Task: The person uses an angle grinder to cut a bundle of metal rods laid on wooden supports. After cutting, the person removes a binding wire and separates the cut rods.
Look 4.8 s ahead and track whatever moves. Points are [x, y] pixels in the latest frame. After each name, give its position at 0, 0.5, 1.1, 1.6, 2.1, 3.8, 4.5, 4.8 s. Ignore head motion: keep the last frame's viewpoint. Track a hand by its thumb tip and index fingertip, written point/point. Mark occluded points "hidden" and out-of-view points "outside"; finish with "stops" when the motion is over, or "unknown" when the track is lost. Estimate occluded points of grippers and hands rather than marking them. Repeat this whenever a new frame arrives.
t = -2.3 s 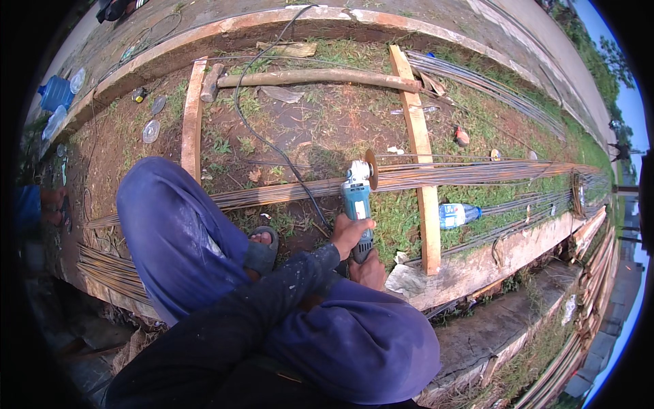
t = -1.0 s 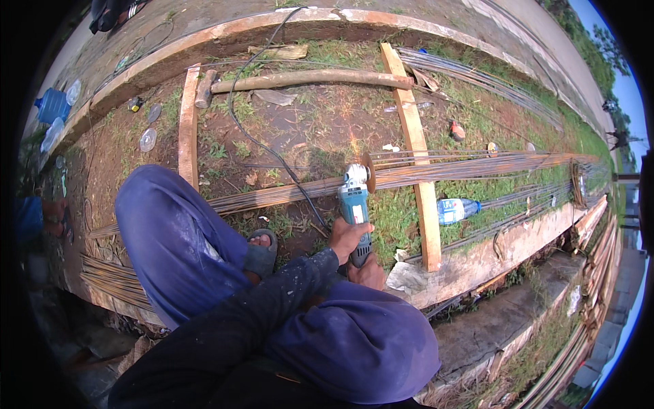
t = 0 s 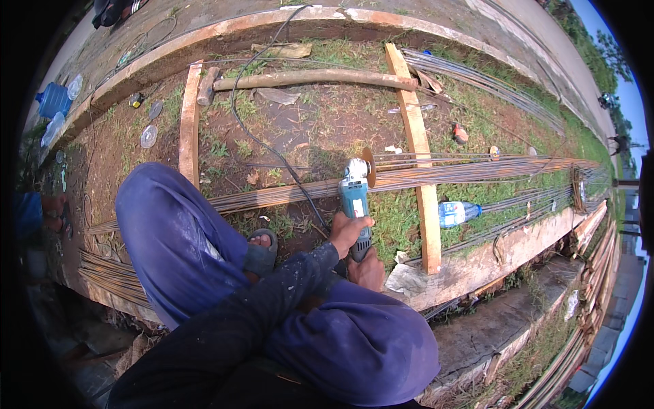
teal angle grinder: [356, 203] [356, 211] [357, 218] [358, 213] [355, 210] [306, 173] [317, 169] [313, 172]
left hand: [370, 221]/[367, 220] [371, 230]/[367, 229] [372, 239]/[367, 236] [372, 233]/[368, 232] [371, 228]/[368, 228] [328, 196]/[325, 198] [235, 144]/[233, 148] [176, 186]/[176, 182]

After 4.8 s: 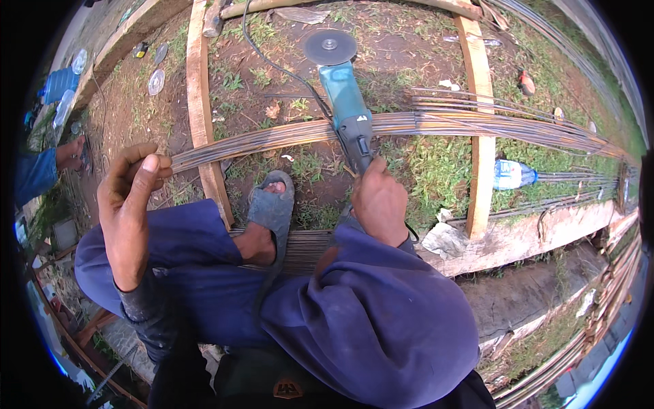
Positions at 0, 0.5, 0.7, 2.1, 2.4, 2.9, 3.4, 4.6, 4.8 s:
short metal rod: hidden hidden hidden hidden [122, 216] [190, 191] hidden [493, 237] [469, 200]
left hand: [148, 157]/[156, 147] [225, 154]/[223, 140] [211, 162]/[213, 137] [130, 265]/[195, 216] [195, 251]/[254, 228] [194, 194]/[202, 201] [167, 186]/[174, 189] [416, 82]/[422, 59] [447, 117]/[441, 86]
right hand: [362, 178]/[376, 171] [348, 176]/[365, 164] [344, 178]/[364, 155] [444, 94]/[453, 92] [447, 98]/[450, 87] [448, 93]/[449, 77] [419, 176]/[426, 162] [487, 232]/[488, 227] [467, 228]/[469, 222]

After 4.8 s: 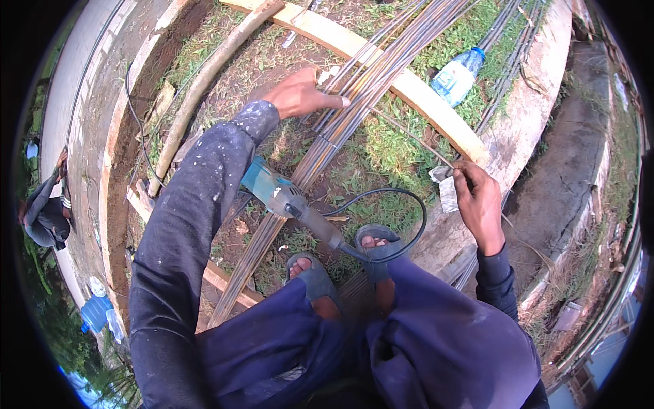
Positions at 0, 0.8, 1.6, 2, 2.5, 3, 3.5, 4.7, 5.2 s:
short metal rod: [434, 153] [425, 161] [434, 133] [433, 146] [418, 109] [390, 104] [396, 150] [347, 61] hidden
bunch of cut metal rods: [360, 61] [359, 76] [362, 76] [361, 80] [341, 89] [339, 94] [337, 91] [341, 66] [337, 62]
left hand: [349, 106]/[325, 82] [347, 105]/[338, 89] [350, 107]/[338, 93] [345, 104]/[340, 86] [342, 108]/[352, 91] [344, 101]/[344, 94] [346, 98]/[343, 87] [338, 88]/[331, 78] [356, 65]/[346, 51]
right hand: [460, 174]/[458, 166] [449, 180]/[447, 176] [461, 153]/[458, 142] [455, 164]/[450, 153] [451, 118]/[456, 119] [450, 95]/[445, 87] [412, 169]/[410, 161] [360, 28]/[375, 28] [351, 32]/[364, 30]

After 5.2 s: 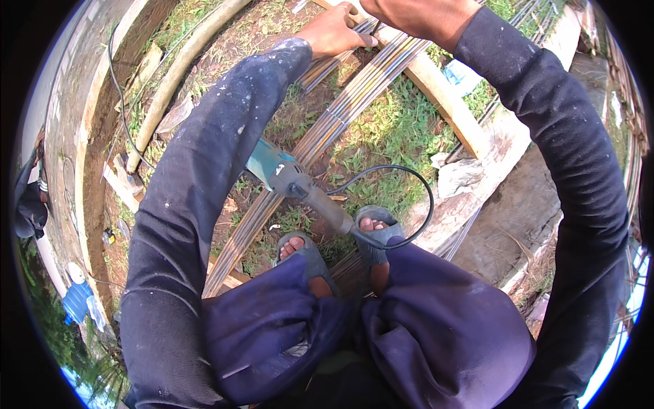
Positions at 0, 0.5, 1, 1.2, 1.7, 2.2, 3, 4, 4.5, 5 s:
teal angle grinder: [276, 170] [276, 170] [276, 170] [276, 170] [274, 149] [320, 167] [359, 177] [372, 174] [370, 165] [364, 158]
bunch of cut metal rods: [356, 36] [327, 68] [393, 25] stops
left hand: [377, 42]/[366, 26] [354, 38]/[355, 27] [349, 15]/outside [213, 68]/[210, 52] [92, 261]/[89, 230] [347, 217]/[341, 194] [390, 194]/[388, 186] [398, 190]/[394, 183] [396, 179]/[392, 173] [391, 171]/[385, 166]
right hand: [387, 9]/[401, 10] [371, 17]/[383, 16] [378, 32]/[392, 34] [339, 84]/[341, 70] [335, 179]/[335, 157] [369, 238]/[384, 207] [395, 243]/[414, 225] [406, 241]/[420, 220] [410, 234]/[423, 215] [408, 226]/[421, 208]

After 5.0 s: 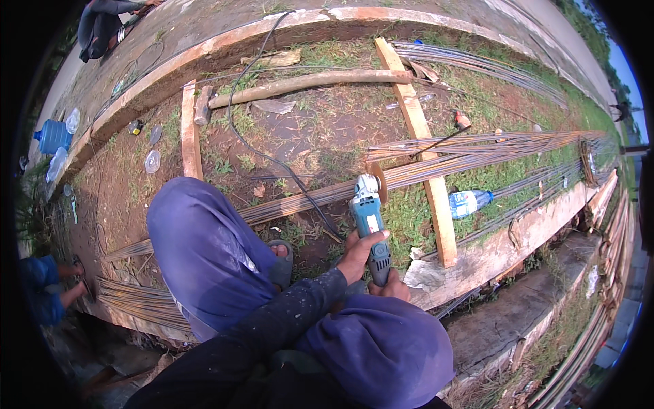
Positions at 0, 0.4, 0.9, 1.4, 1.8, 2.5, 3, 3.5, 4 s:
teal angle grinder: [369, 220] [366, 213] [366, 209] [369, 224] [368, 219] [367, 210] [364, 206] [369, 217] [369, 222]
right hand: [372, 285]/[388, 277] [372, 277]/[388, 271] [368, 272]/[386, 265] [368, 287]/[385, 280] [370, 280]/[386, 275] [369, 270]/[385, 265] [368, 268]/[384, 262] [367, 277]/[384, 272] [368, 280]/[384, 277]

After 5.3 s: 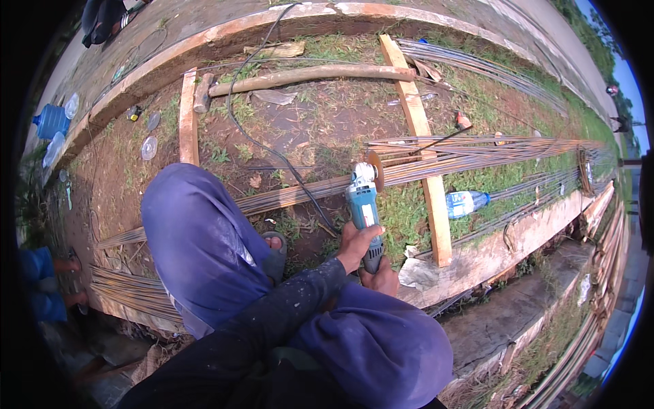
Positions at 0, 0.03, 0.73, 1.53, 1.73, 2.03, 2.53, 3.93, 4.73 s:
teal angle grinder: [365, 209] [365, 209] [365, 212] [362, 204] [362, 201] [361, 199] [366, 200] [362, 200] [366, 222]
left hand: [381, 228]/[377, 227] [380, 228]/[377, 227] [381, 232]/[377, 228] [379, 222]/[375, 219] [378, 219]/[374, 216] [379, 217]/[375, 216] [380, 219]/[376, 216] [378, 217]/[375, 216] [383, 241]/[379, 240]

